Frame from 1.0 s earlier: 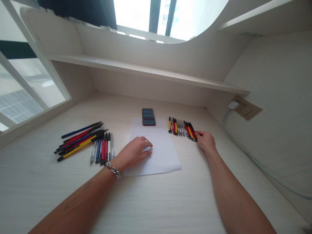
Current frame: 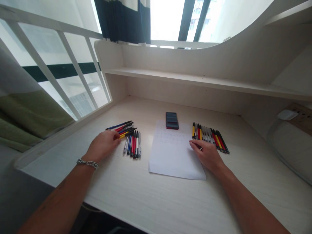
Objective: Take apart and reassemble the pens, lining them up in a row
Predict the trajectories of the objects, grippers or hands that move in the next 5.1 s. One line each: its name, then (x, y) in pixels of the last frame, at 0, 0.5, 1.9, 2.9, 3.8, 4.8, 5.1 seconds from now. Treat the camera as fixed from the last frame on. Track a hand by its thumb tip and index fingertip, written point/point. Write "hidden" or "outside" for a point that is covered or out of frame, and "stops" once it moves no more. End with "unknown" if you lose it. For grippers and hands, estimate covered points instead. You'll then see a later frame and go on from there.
yellow pen (barrel): (122, 135) (165, 142) (172, 145) (174, 145) (175, 147) (172, 145) (172, 147)
black pen grip and tip section: (131, 131) (174, 142) (182, 145) (181, 145) (180, 147) stops
left hand: (121, 139)/(120, 140) (161, 142)/(161, 143) (171, 147)/(172, 146) (175, 148)/(175, 146) (174, 148)/(177, 147) (171, 148)/(176, 145) (174, 150)/(176, 147)
right hand: (193, 144)/(189, 143) (195, 143)/(191, 141) (184, 146)/(181, 144) (184, 144)/(181, 149) (183, 145)/(181, 149) (183, 146)/(180, 147) (182, 146)/(180, 149)

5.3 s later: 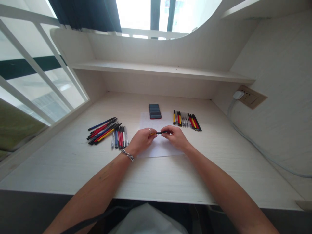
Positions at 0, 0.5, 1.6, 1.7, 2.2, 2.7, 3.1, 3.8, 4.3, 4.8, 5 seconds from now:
yellow pen (barrel): (155, 133) (154, 133) (145, 131) (145, 131) (143, 130) (146, 130) (145, 130) (145, 129) (140, 125) (150, 132) (151, 133)
black pen grip and tip section: (161, 132) (161, 134) (164, 128) (165, 128) (153, 130) stops
small pen spring: hidden hidden hidden hidden hidden hidden (156, 125) (153, 131) stops
left hand: (157, 135)/(158, 134) (156, 135)/(159, 133) (149, 132)/(150, 132) (148, 131)/(149, 132) (146, 130)/(148, 130) (148, 131)/(150, 131) (147, 129)/(148, 130) (148, 130)/(150, 130) (141, 126)/(142, 125) (153, 132)/(155, 130) (155, 134)/(155, 133)
right hand: (162, 133)/(161, 131) (163, 132)/(162, 132) (168, 130)/(167, 128) (169, 129)/(168, 128) (158, 130)/(157, 129) (157, 130)/(155, 127) (160, 127)/(158, 128) (158, 129)/(155, 127) (161, 132)/(159, 132) (158, 129)/(157, 130) (156, 132)/(155, 133)

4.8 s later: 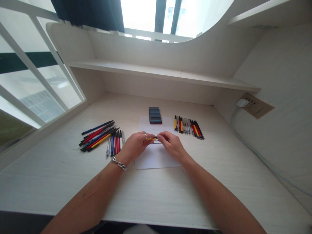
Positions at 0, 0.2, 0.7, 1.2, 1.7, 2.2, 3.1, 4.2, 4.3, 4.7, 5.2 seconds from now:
yellow pen (barrel): (150, 139) (151, 140) (152, 137) (149, 136) (148, 134) (156, 143) (155, 149) (156, 139) (157, 139) (157, 139) (150, 133)
left hand: (154, 140)/(155, 137) (156, 143)/(156, 141) (152, 139)/(152, 135) (149, 134)/(147, 133) (148, 133)/(146, 132) (152, 144)/(155, 144) (151, 141)/(152, 141) (154, 142)/(156, 141) (154, 143)/(156, 141) (155, 143)/(156, 142) (151, 136)/(151, 136)
right hand: (160, 137)/(158, 138) (157, 140)/(156, 141) (157, 140)/(156, 141) (159, 140)/(156, 138) (159, 144)/(155, 138) (162, 141)/(159, 141) (164, 148)/(162, 147) (165, 137)/(162, 137) (164, 138)/(161, 137) (161, 139)/(160, 136) (164, 142)/(163, 143)

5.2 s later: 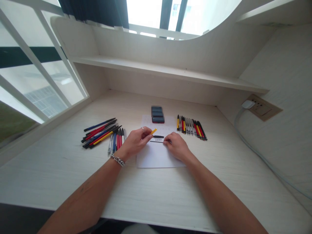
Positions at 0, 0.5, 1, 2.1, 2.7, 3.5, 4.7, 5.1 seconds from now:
black pen grip and tip section: (158, 136) (158, 136) (158, 136) (158, 136) (158, 136) (158, 136) (169, 130) (168, 131)
thin ink refill: (157, 142) (165, 132) (165, 133) (160, 132) (163, 133) (162, 133) (158, 131) (159, 132)
small pen spring: (158, 140) (158, 140) (158, 140) (155, 140) (160, 142) (170, 132) hidden hidden
left hand: (153, 136)/(153, 135) (151, 135)/(152, 135) (150, 135)/(152, 135) (151, 137)/(153, 137) (151, 138)/(152, 137) (149, 138)/(152, 137) (147, 135)/(149, 135) (147, 136)/(149, 136)
right hand: (166, 142)/(164, 143) (174, 135)/(171, 134) (176, 135)/(171, 135) (161, 140)/(159, 140) (163, 142)/(161, 142) (172, 133)/(169, 133) stops

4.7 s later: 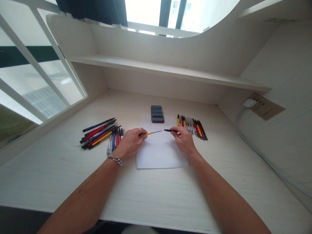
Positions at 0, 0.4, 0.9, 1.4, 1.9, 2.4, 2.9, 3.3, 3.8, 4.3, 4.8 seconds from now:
yellow pen (barrel): (149, 134) (149, 135) (149, 135) (149, 135) (154, 138) (154, 139) (155, 139) (155, 140) (155, 140) (156, 139) (184, 125)
black pen grip and tip section: (169, 131) (167, 132) (167, 133) (167, 133) (162, 136) (161, 138) (161, 139) (161, 140) (161, 140) (162, 139) (177, 139)
left hand: (146, 136)/(148, 135) (146, 137)/(149, 136) (146, 137)/(148, 136) (146, 137)/(148, 136) (151, 139)/(154, 139) (151, 140)/(154, 140) (152, 140)/(154, 140) (152, 141)/(154, 140) (152, 141)/(154, 140) (154, 141)/(156, 138) (154, 140)/(153, 132)
right hand: (173, 133)/(170, 131) (172, 133)/(169, 131) (172, 134)/(168, 132) (172, 134)/(168, 132) (166, 137)/(162, 136) (163, 138)/(162, 140) (163, 139)/(161, 138) (164, 138)/(161, 139) (163, 138)/(162, 143) (162, 141)/(160, 139) (179, 126)/(177, 127)

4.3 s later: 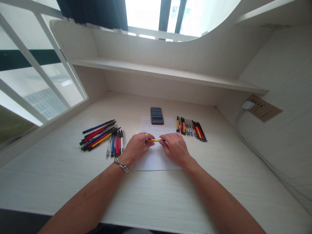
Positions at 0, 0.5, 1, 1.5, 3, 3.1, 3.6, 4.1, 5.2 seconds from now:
yellow pen (barrel): (155, 140) (183, 126) (191, 129) (189, 130) (184, 133) (184, 133) (184, 133) (182, 134) (161, 140)
black pen grip and tip section: (162, 140) (176, 140) (180, 142) (179, 144) (172, 136) (172, 136) (172, 136) (164, 138) (153, 136)
left hand: (154, 143)/(155, 139) (153, 141)/(153, 134) (152, 144)/(154, 140) (149, 142)/(151, 138) (154, 148)/(156, 145) (154, 148)/(156, 145) (154, 148)/(156, 145) (158, 144)/(159, 139) (149, 137)/(150, 136)
right hand: (161, 142)/(159, 140) (178, 128)/(176, 128) (199, 121)/(186, 130) (198, 121)/(184, 129) (172, 134)/(172, 135) (173, 135)/(172, 136) (173, 135)/(172, 137) (170, 131)/(167, 136) (168, 143)/(165, 143)

